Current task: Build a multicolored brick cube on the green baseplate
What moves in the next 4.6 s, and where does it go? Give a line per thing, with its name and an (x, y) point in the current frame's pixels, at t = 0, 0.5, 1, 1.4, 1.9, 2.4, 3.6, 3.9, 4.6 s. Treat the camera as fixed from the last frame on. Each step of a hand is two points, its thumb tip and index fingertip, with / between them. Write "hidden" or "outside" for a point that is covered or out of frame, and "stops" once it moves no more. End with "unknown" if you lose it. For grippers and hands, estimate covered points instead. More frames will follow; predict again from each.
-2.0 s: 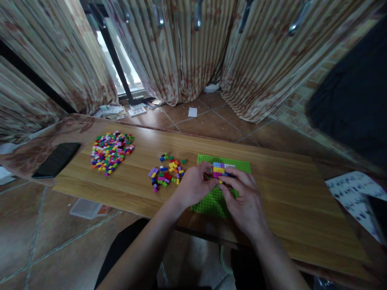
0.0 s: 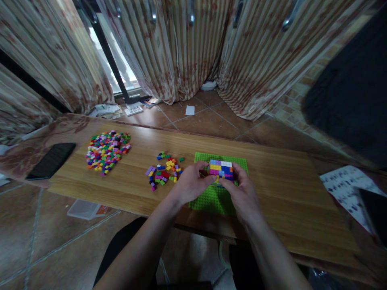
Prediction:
small lime green brick: hidden hidden hidden hidden hidden hidden hidden (173, 169) (213, 176)
left hand: (215, 178)/(214, 170) (216, 178)/(214, 172) (215, 177)/(213, 169) (216, 177)/(212, 169) (214, 176)/(213, 168) (212, 176)/(213, 167) (167, 181)/(173, 181) (177, 174)/(179, 178) (213, 178)/(216, 177)
right hand: (220, 176)/(229, 162) (220, 176)/(228, 163) (220, 175)/(226, 162) (219, 174)/(226, 162) (234, 168)/(235, 162) (229, 169)/(229, 162) (232, 166)/(230, 163) stops

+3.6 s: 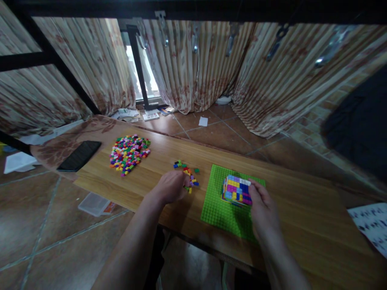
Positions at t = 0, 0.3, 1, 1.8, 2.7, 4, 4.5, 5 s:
small lime green brick: hidden (190, 178) (232, 192) (233, 193) hidden hidden (222, 191) (222, 191)
left hand: (182, 190)/(188, 190) (193, 184)/(195, 188) (231, 194)/(234, 193) (231, 198)/(234, 193) (226, 198)/(231, 179) (228, 198)/(229, 177) (219, 196)/(227, 178) (197, 175)/(203, 176)
right hand: (251, 184)/(247, 181) (251, 184)/(246, 180) (250, 185)/(246, 180) (249, 186)/(246, 179) (232, 187)/(246, 178) (232, 190)/(246, 177) (230, 197)/(245, 177) (228, 196)/(244, 177)

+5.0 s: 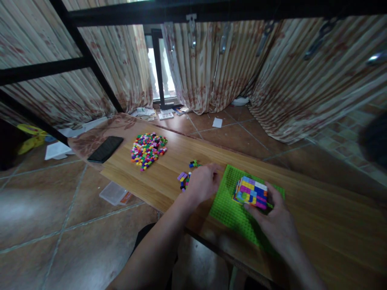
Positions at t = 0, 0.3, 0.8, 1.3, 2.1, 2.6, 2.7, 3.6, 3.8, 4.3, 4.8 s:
small black brick: hidden hidden hidden hidden (235, 187) (239, 189) (240, 190) stops
left hand: (214, 176)/(220, 177) (186, 178)/(182, 181) (185, 187)/(182, 191) (182, 186)/(184, 187) (238, 190)/(241, 189) (238, 192)/(241, 193) (240, 192)/(242, 193) (253, 193)/(240, 188) (252, 189)/(240, 189) (211, 158)/(203, 161) (180, 145)/(177, 149)
right hand: (246, 200)/(264, 183) (246, 200)/(264, 182) (246, 200)/(263, 182) (246, 199)/(262, 181) (247, 199)/(262, 180) (247, 200)/(262, 180) (248, 200)/(262, 180) (246, 199)/(261, 180) (246, 200)/(265, 180) (248, 199)/(259, 177) (180, 206)/(195, 178)

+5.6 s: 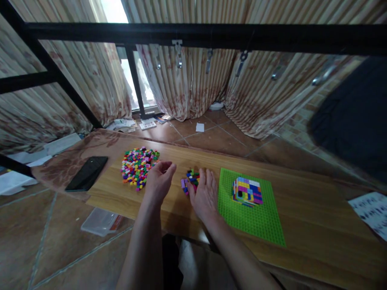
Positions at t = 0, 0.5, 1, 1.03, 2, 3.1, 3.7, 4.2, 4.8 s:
small lilac brick: (183, 181) (183, 181) (183, 181) (183, 181) (183, 184) hidden (230, 181) (258, 182) (257, 184)
small lilac brick: (183, 185) (183, 185) (183, 185) (183, 185) hidden hidden (230, 186) (255, 184) hidden
left hand: (178, 163)/(174, 165) (180, 161)/(176, 162) (186, 164)/(183, 164) (185, 165)/(183, 165) (182, 183)/(183, 184) (187, 180)/(186, 180) (231, 180)/(225, 178) (254, 181)/(253, 180) (261, 180)/(255, 182)
right hand: (189, 182)/(201, 170) (187, 176)/(195, 166) (203, 177)/(201, 171) (205, 178)/(202, 172) (218, 177)/(209, 175) (211, 201)/(202, 201) (245, 189)/(240, 181) (255, 187)/(252, 177) (253, 187)/(249, 178)

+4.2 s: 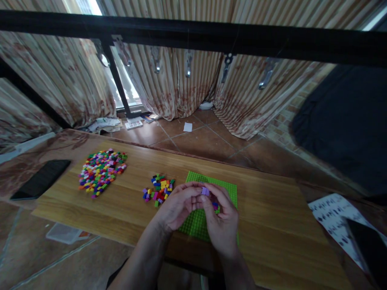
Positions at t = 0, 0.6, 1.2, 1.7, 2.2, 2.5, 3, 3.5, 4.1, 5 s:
small lilac brick: (206, 192) (208, 192) (210, 188) (227, 184) (223, 184) (219, 184) (201, 183) stops
small lilac brick: (203, 193) hidden hidden hidden (190, 183) (191, 183) (193, 183) (194, 183) stops
left hand: (203, 190)/(205, 188) (209, 189)/(208, 190) (201, 185)/(202, 185) (195, 181)/(195, 181) (193, 186)/(197, 180) (193, 184)/(198, 179) (194, 186)/(199, 178) (194, 187)/(200, 177) (195, 187)/(200, 177) (195, 184)/(196, 175)
right hand: (205, 197)/(203, 186) (206, 195)/(203, 186) (208, 192)/(210, 187) (227, 186)/(227, 182) (222, 187)/(223, 181) (220, 186)/(217, 181) (205, 183)/(199, 178) (206, 185)/(197, 182) (205, 183)/(198, 179) (211, 183)/(210, 173)

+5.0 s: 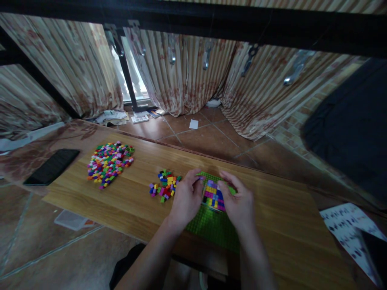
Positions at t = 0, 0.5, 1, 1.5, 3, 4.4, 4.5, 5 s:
small lilac brick: (206, 181) (207, 180) (207, 182) (215, 184) hidden (215, 185) stops
left hand: (203, 183)/(205, 173) (210, 180)/(212, 181) (207, 180)/(210, 177) (198, 181)/(204, 176) (203, 189)/(214, 185) (204, 187)/(211, 182) stops
right hand: (220, 182)/(219, 173) (210, 185)/(208, 175) (208, 186)/(204, 180) (217, 186)/(214, 183) (207, 182)/(210, 181) (218, 178)/(214, 180) (214, 179)/(212, 181) (228, 178)/(224, 179)

